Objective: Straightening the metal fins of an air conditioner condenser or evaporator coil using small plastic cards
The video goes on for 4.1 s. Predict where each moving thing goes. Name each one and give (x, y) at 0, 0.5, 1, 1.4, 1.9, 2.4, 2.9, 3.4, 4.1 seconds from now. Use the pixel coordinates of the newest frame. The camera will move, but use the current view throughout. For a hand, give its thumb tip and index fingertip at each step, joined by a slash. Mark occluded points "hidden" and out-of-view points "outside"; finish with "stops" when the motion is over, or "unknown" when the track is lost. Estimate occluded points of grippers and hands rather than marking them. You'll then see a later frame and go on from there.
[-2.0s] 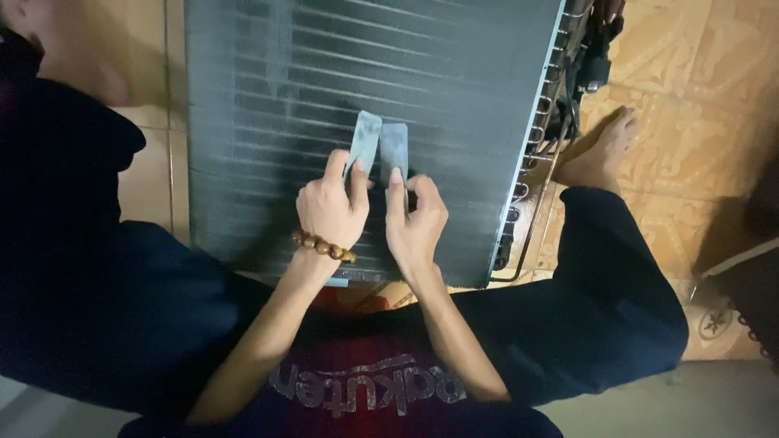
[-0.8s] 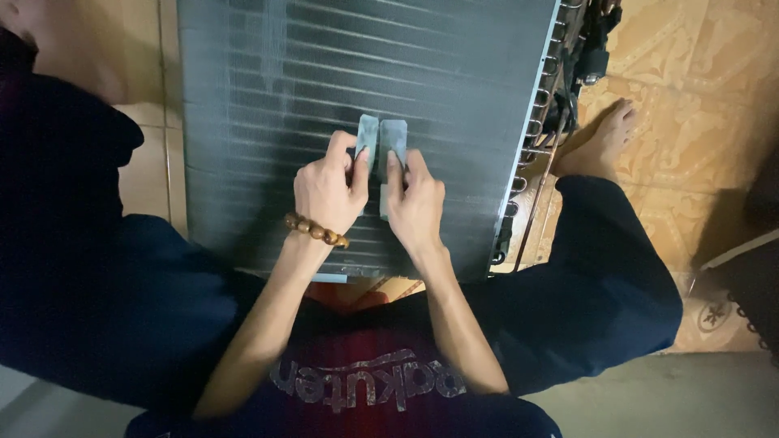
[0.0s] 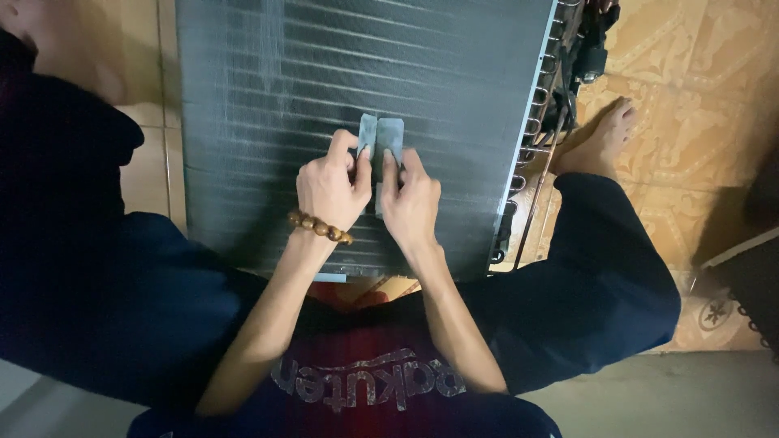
left hand: (363, 152)/(360, 152) (364, 152)/(358, 151) (363, 151)/(357, 152) (366, 152)/(360, 154) (367, 153)/(363, 147) (364, 150)/(359, 149) (369, 152)/(358, 163) (371, 151)/(363, 166) (360, 149)/(352, 166)

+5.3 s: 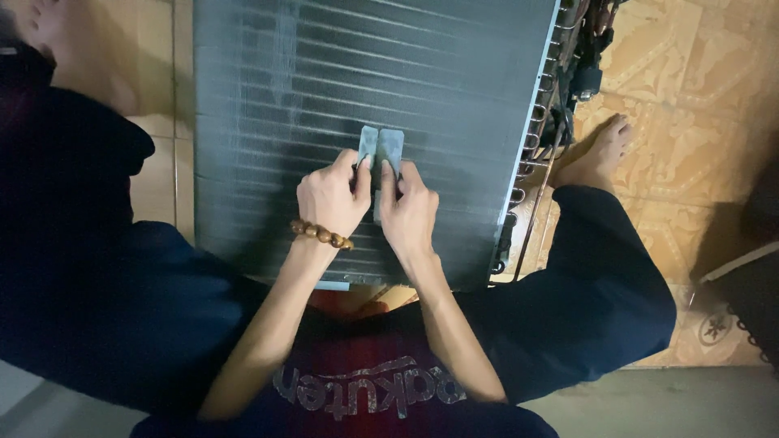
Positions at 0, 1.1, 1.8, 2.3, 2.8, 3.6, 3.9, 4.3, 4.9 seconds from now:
greenish-gray stepped flat card: (366, 158) (368, 156) (359, 147) (344, 153) (341, 212) (357, 211) (362, 215) (354, 208) (358, 210)
gray stepped flat card with blue mark: (388, 170) (384, 163) (403, 164) (431, 169) (456, 243) (429, 224) (427, 228) (424, 221) (417, 218)
left hand: (364, 161)/(354, 180) (367, 163)/(361, 176) (354, 149)/(353, 159) (346, 143)/(349, 158) (349, 210)/(320, 224) (362, 203)/(343, 204) (369, 210)/(345, 212) (359, 202)/(335, 204) (365, 203)/(336, 205)
right hand: (389, 164)/(389, 189) (381, 163)/(384, 190) (407, 158)/(402, 182) (433, 165)/(422, 168) (438, 232)/(458, 244) (416, 217)/(434, 219) (414, 221)/(433, 224) (411, 213)/(436, 224) (402, 209)/(432, 219)

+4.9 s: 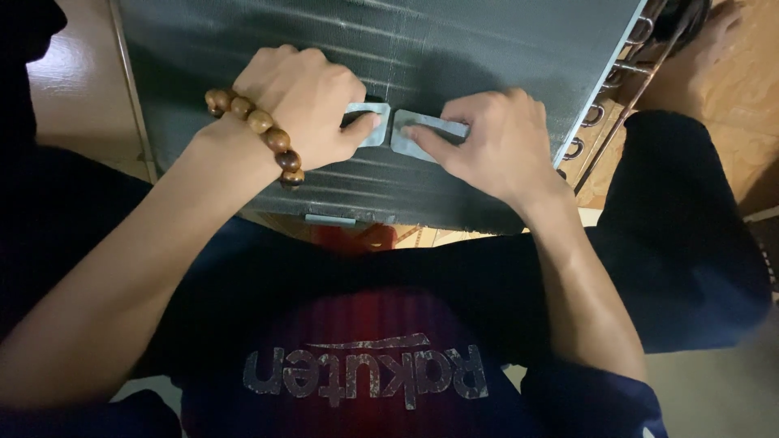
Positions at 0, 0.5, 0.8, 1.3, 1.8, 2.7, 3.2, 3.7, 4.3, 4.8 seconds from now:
greenish-gray stepped flat card: (358, 122) (358, 121) (361, 120) (361, 119) (372, 118) (375, 114) (366, 110) (351, 116) (363, 118) (375, 120)
right hand: (419, 124)/(458, 141) (418, 123)/(450, 136) (418, 122)/(450, 134) (417, 121)/(449, 129) (412, 122)/(449, 121) (413, 124)/(442, 130) (421, 123)/(446, 136) (422, 122)/(452, 136) (419, 119)/(450, 136) (417, 121)/(464, 143)

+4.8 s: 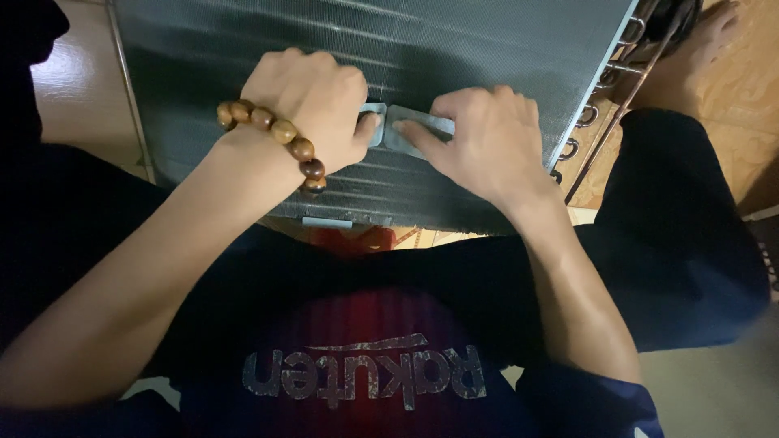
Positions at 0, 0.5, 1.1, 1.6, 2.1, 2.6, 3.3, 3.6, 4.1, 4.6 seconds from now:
greenish-gray stepped flat card: (370, 120) (375, 117) (377, 115) (378, 115) (377, 113) (376, 114) (370, 118) (336, 78) (352, 73) (329, 40)
gray stepped flat card with blue mark: (427, 134) (426, 134) (424, 134) (423, 134) (415, 127) (418, 133) (425, 136) (441, 125) (439, 111) (461, 89)
left hand: (363, 112)/(323, 111) (364, 113)/(327, 116) (363, 111)/(328, 115) (366, 113)/(331, 115) (365, 113)/(334, 112) (358, 114)/(343, 117) (366, 118)/(335, 116) (337, 78)/(307, 79) (356, 68)/(326, 70) (341, 70)/outside
right hand: (411, 122)/(458, 143) (412, 126)/(446, 135) (409, 125)/(441, 135) (409, 124)/(443, 135) (405, 124)/(439, 130) (404, 122)/(431, 140) (408, 120)/(438, 150) (425, 108)/(455, 141) (425, 98)/(451, 125) (431, 116)/(475, 33)

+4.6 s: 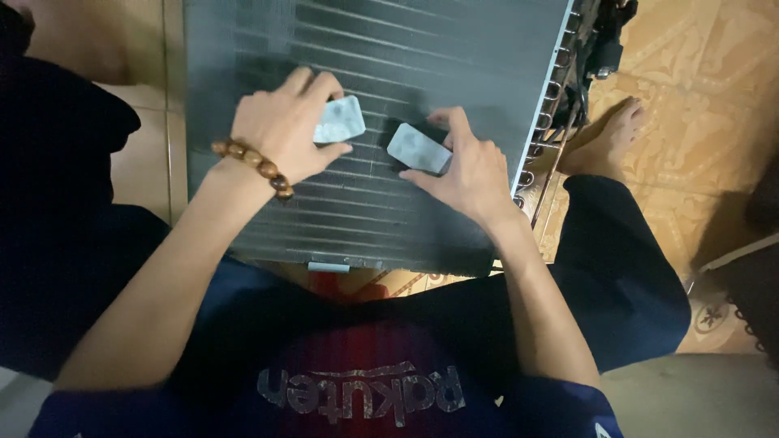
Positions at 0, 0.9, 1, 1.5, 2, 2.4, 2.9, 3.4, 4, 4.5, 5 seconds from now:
greenish-gray stepped flat card: (329, 123) (348, 113) (343, 105) (326, 67) (356, 66) (322, 58) (332, 75) (348, 111) (336, 124) (338, 112) (337, 120)
gray stepped flat card with blue mark: (431, 155) (473, 128) (492, 116) (508, 111) (550, 75) (514, 106) (500, 106) (474, 136) (463, 152) (462, 137) (436, 152)
left hand: (338, 143)/(330, 93) (340, 113)/(347, 70) (339, 110)/(341, 57) (302, 27)/(300, 38) (378, 102)/(349, 2) (362, 82)/(346, 39) (381, 97)/(370, 49) (406, 150)/(384, 98) (410, 154)/(394, 104) (377, 121)/(371, 97) (368, 142)/(363, 112)
right hand: (409, 175)/(437, 115) (464, 148)/(483, 114) (471, 147)/(496, 106) (555, 89)/(540, 119) (561, 100)/(549, 119) (540, 89)/(523, 102) (501, 100)/(488, 114) (450, 127)/(461, 114) (404, 152)/(438, 129) (426, 132)/(439, 127) (406, 147)/(407, 156)

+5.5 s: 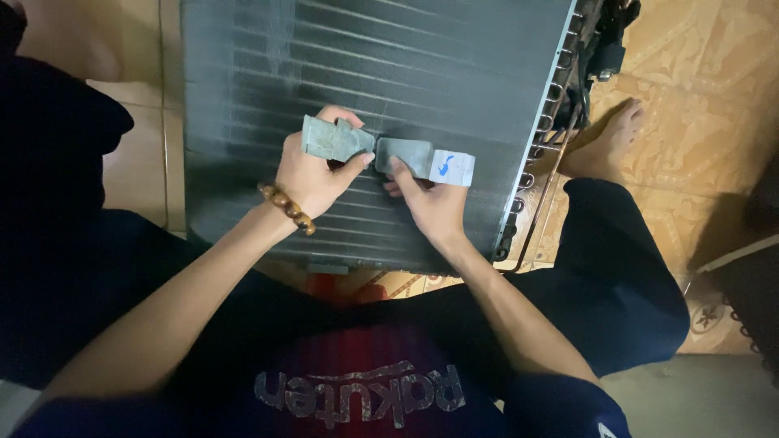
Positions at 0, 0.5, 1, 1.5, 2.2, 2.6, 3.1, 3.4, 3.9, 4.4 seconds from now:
greenish-gray stepped flat card: (337, 140) (344, 148) (346, 150) (352, 155) stops
gray stepped flat card with blue mark: (425, 162) (419, 166) (416, 167) (414, 165) (412, 166) (412, 166) (415, 164) (416, 165) (412, 163) (409, 164)
right hand: (396, 163)/(397, 164) (388, 164)/(405, 133) (384, 163)/(402, 141) (385, 162)/(402, 141) (383, 162)/(400, 140) (381, 163)/(392, 139) (386, 159)/(397, 138) (389, 158)/(400, 137) (386, 156)/(396, 136) (380, 157)/(389, 135)

